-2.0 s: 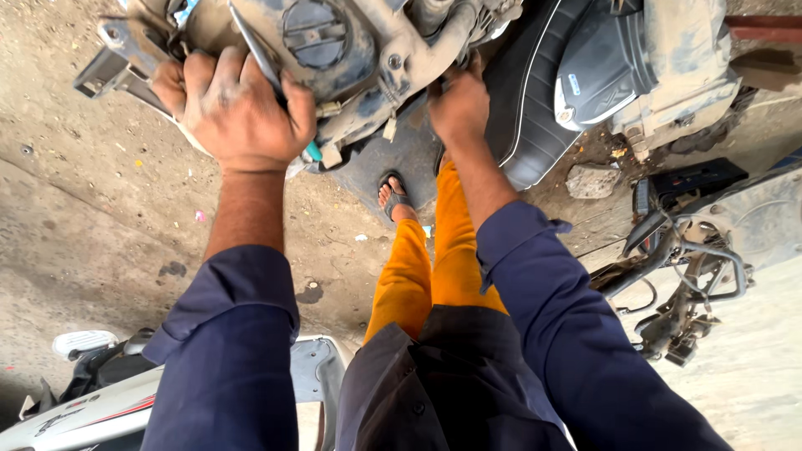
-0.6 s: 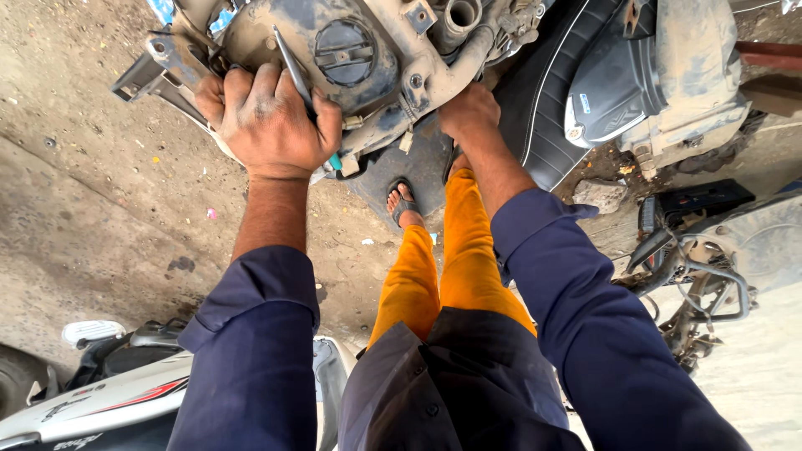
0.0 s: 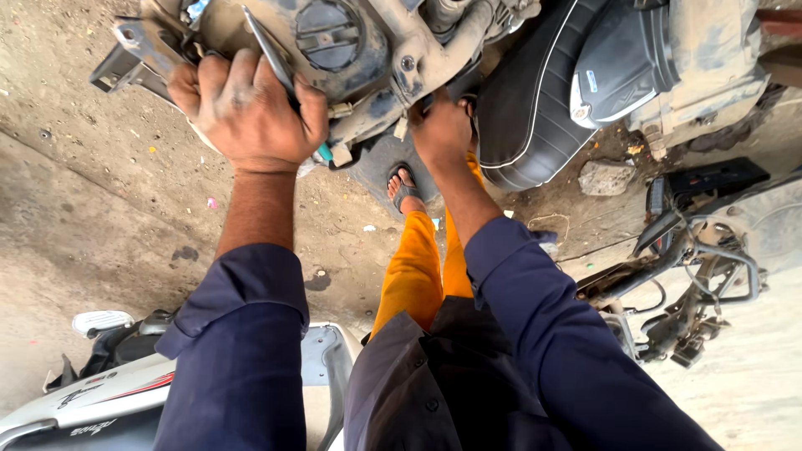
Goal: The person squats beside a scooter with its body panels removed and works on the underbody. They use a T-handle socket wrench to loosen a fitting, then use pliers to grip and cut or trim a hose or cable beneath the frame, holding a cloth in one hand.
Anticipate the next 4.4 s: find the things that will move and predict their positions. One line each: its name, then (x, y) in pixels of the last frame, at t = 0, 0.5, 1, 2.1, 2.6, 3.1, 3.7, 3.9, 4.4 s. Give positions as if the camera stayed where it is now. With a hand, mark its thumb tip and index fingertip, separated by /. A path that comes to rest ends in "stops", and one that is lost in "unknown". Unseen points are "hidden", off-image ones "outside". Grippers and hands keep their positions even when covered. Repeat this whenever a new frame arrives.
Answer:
teal-handled long-nose pliers: (286, 81) (284, 81) (282, 84) (285, 85) (344, 218) (443, 201) (502, 188) (500, 193) (493, 189)
dirty white cloth: (207, 140) (205, 139) (205, 140) (205, 139) (264, 168) (417, 225) (375, 249) (355, 268) (453, 157)
left hand: (300, 79)/(275, 70) (294, 84)/(275, 75) (297, 82)/(276, 74) (300, 82)/(276, 67) (372, 178)/(364, 171) (422, 155)/(421, 157) (402, 226)/(403, 202) (380, 255)/(378, 244) (426, 122)/(417, 109)
right hand: (415, 105)/(430, 93) (419, 99)/(434, 89) (444, 88)/(454, 77) (420, 163)/(418, 149) (422, 247)/(431, 176) (430, 229)/(427, 215) (481, 205)/(481, 198) (483, 210)/(481, 202) (477, 213)/(476, 197)

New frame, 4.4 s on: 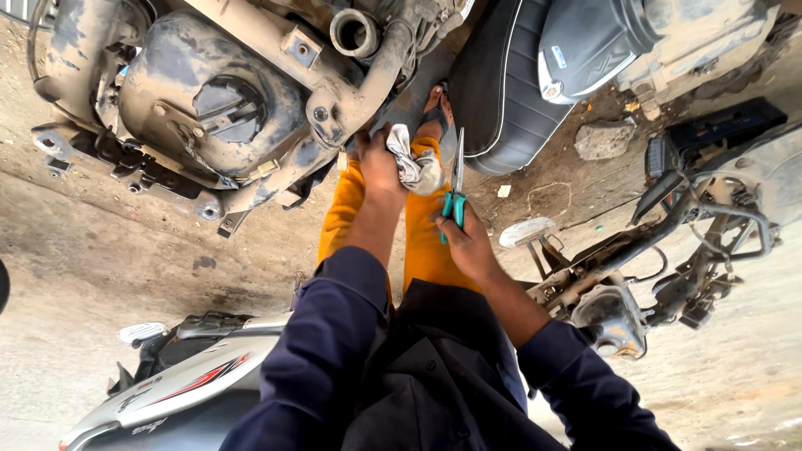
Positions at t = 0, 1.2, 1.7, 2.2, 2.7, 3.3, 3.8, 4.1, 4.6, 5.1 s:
teal-handled long-nose pliers: (456, 193) (427, 146) (421, 140) (423, 152) (447, 156) (412, 133) (411, 134) (407, 130) (463, 172) (458, 153)
dirty white cloth: (415, 163) (404, 166) (404, 169) (406, 171) (414, 167) (411, 168) (409, 172) (410, 170) (366, 262) (284, 363)
left hand: (381, 134)/(373, 119) (371, 110)/(380, 126) (369, 115)/(377, 130) (370, 114)/(377, 127) (369, 113)/(378, 125) (372, 115)/(379, 127) (374, 118)/(380, 132) (375, 117)/(382, 134) (370, 209)/(372, 199) (270, 319)/(267, 310)
right hand: (442, 219)/(442, 202) (449, 173)/(430, 160) (438, 160)/(423, 163) (436, 175)/(430, 185) (461, 178)/(452, 180) (432, 160)/(416, 154) (429, 158)/(415, 158) (427, 145)/(420, 147) (455, 189)/(448, 182) (432, 177)/(438, 173)

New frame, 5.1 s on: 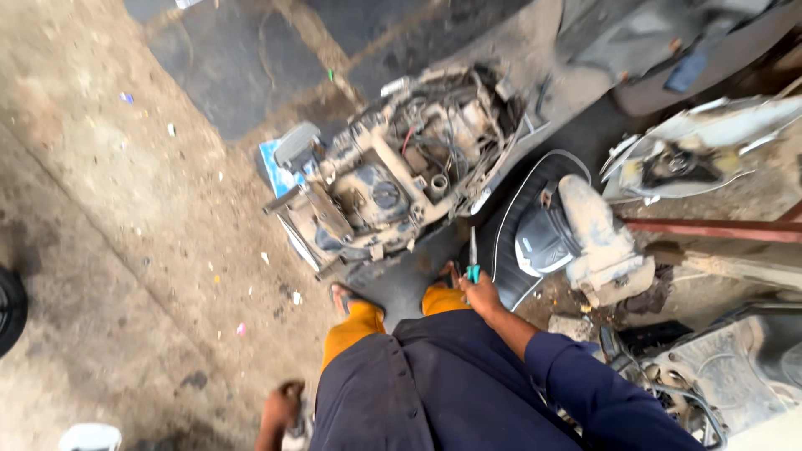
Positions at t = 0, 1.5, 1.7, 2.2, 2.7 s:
teal-handled long-nose pliers: (474, 264) (424, 266) (425, 262) (428, 246) (430, 250)
left hand: (306, 376)/(301, 375) (338, 203)/(333, 194) (341, 209)/(342, 203) (337, 211)/(333, 208) (338, 211)/(335, 207)
right hand: (457, 276)/(460, 277) (421, 269)/(422, 265) (418, 265)/(420, 262) (420, 248)/(418, 247) (422, 252)/(434, 247)

